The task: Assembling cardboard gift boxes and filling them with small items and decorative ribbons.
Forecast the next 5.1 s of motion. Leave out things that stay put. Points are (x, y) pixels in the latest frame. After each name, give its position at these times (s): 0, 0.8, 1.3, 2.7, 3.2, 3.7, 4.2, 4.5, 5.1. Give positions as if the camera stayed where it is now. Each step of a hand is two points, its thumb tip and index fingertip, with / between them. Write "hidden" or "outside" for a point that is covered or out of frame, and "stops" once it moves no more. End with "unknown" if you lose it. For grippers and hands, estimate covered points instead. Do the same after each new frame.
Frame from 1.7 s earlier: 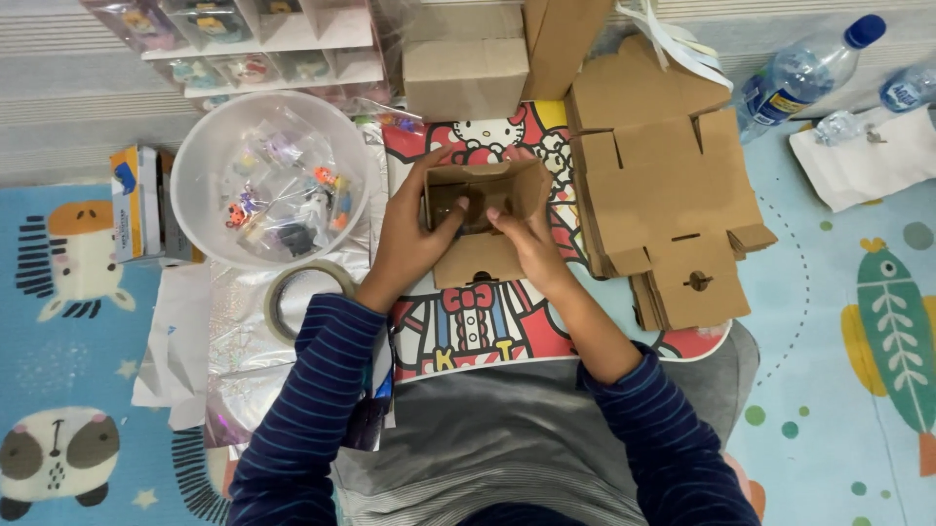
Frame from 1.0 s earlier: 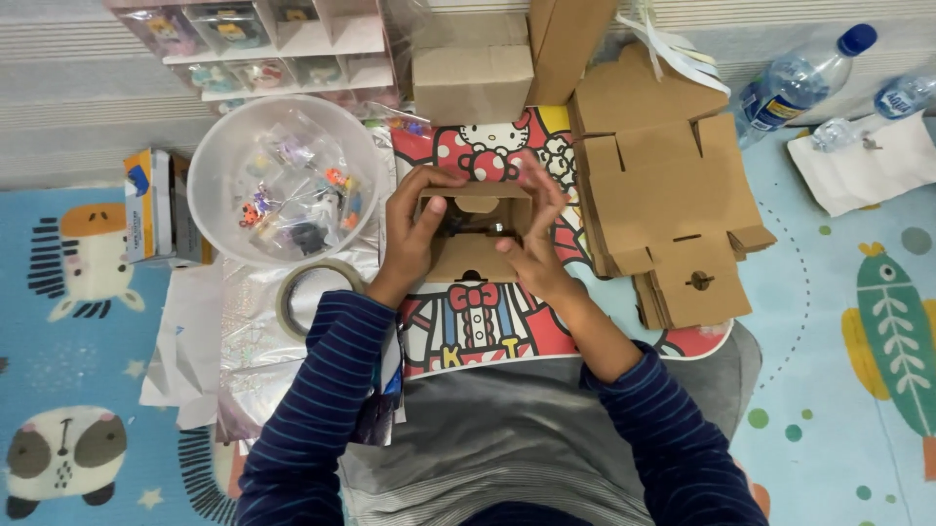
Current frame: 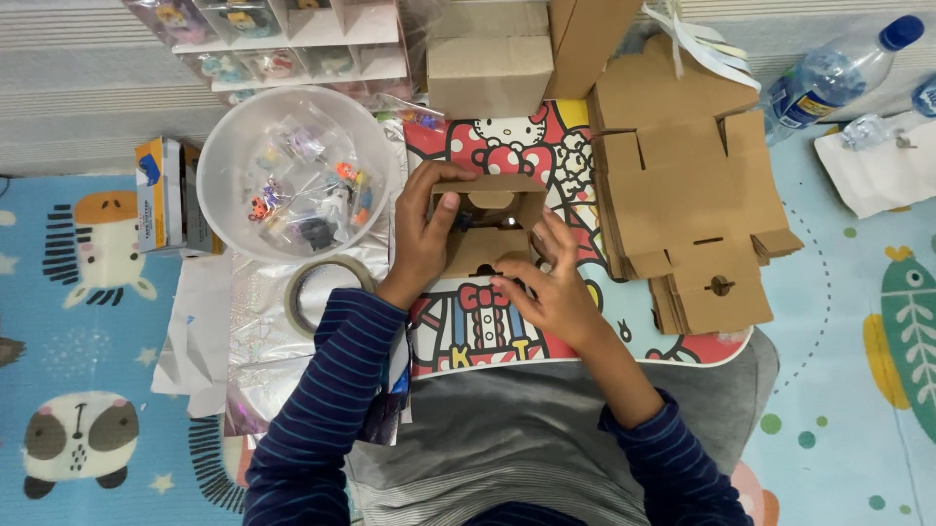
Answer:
small brown cardboard gift box: (488, 225) (489, 220) (497, 213) (509, 209) (509, 208) (509, 207) (508, 203) stops
left hand: (450, 192)/(472, 180) (452, 187)/(468, 178) (485, 211)/(478, 174) (493, 265)/(481, 172) (494, 267)/(480, 173) (491, 266)/(489, 171) (491, 263)/(489, 172) (493, 261)/(488, 162) (511, 254)/(471, 135)
right hand: (494, 278)/(499, 266) (499, 279)/(484, 261) (505, 272)/(492, 256) (531, 262)/(510, 249) (542, 252)/(556, 236) (509, 264)/(510, 245) (514, 271)/(511, 244) (565, 240)/(579, 202) (546, 237)/(552, 184)

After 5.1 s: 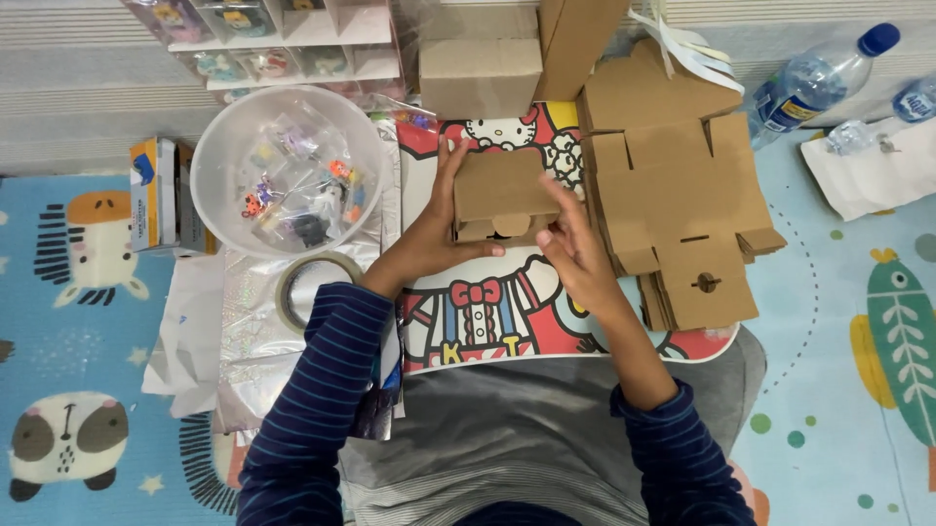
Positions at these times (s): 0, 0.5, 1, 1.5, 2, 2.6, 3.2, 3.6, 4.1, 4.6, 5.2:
left hand: (506, 252)/(467, 135) (502, 254)/(469, 139) (502, 254)/(471, 142) (502, 255)/(472, 142) (503, 254)/(475, 143) (503, 254)/(483, 150) (505, 250)/(485, 151) (504, 251)/(483, 154) (504, 251)/(475, 148) (507, 245)/(469, 141) (435, 166)/(433, 146)
right hand: (540, 236)/(546, 184) (520, 236)/(525, 207) (522, 231)/(515, 206) (515, 237)/(512, 207) (515, 235)/(507, 213) (519, 230)/(508, 212) (520, 226)/(506, 211) (521, 233)/(506, 220) (518, 238)/(504, 227) (557, 224)/(558, 191) (550, 223)/(582, 183)

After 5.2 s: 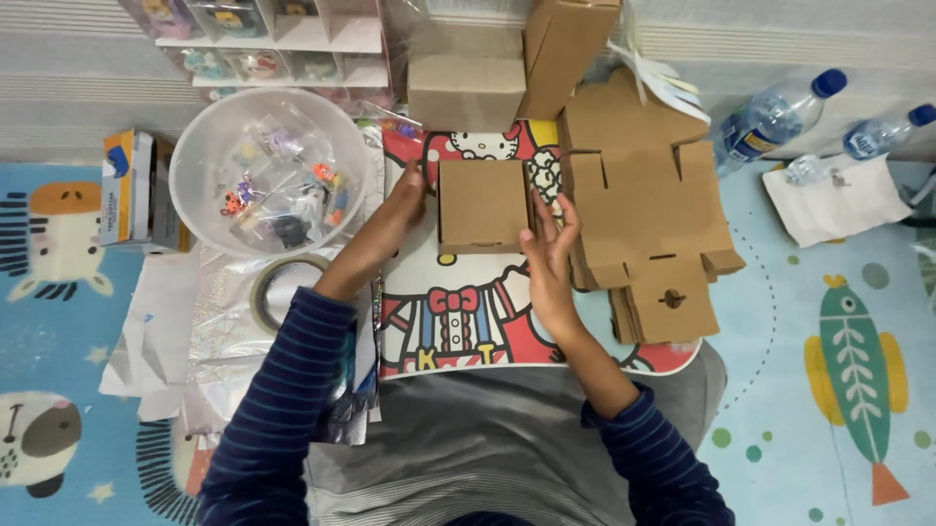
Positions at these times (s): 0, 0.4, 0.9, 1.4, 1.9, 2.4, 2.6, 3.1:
small brown cardboard gift box: (484, 205) (482, 201) (449, 226) (285, 301) (283, 306) (283, 305) (291, 301) (291, 301)
left hand: (417, 173)/(416, 155) (437, 200)/(431, 179) (433, 251)/(386, 205) (244, 353)/(220, 297) (248, 347)/(209, 296) (249, 343)/(191, 301) (244, 349)/(177, 313) (279, 384)/(241, 358)
right hand: (525, 231)/(556, 195) (531, 218)/(533, 182) (493, 244)/(495, 198) (327, 340)/(339, 275) (328, 353)/(334, 285) (350, 366)/(345, 302) (366, 366)/(361, 301) (447, 351)/(432, 305)

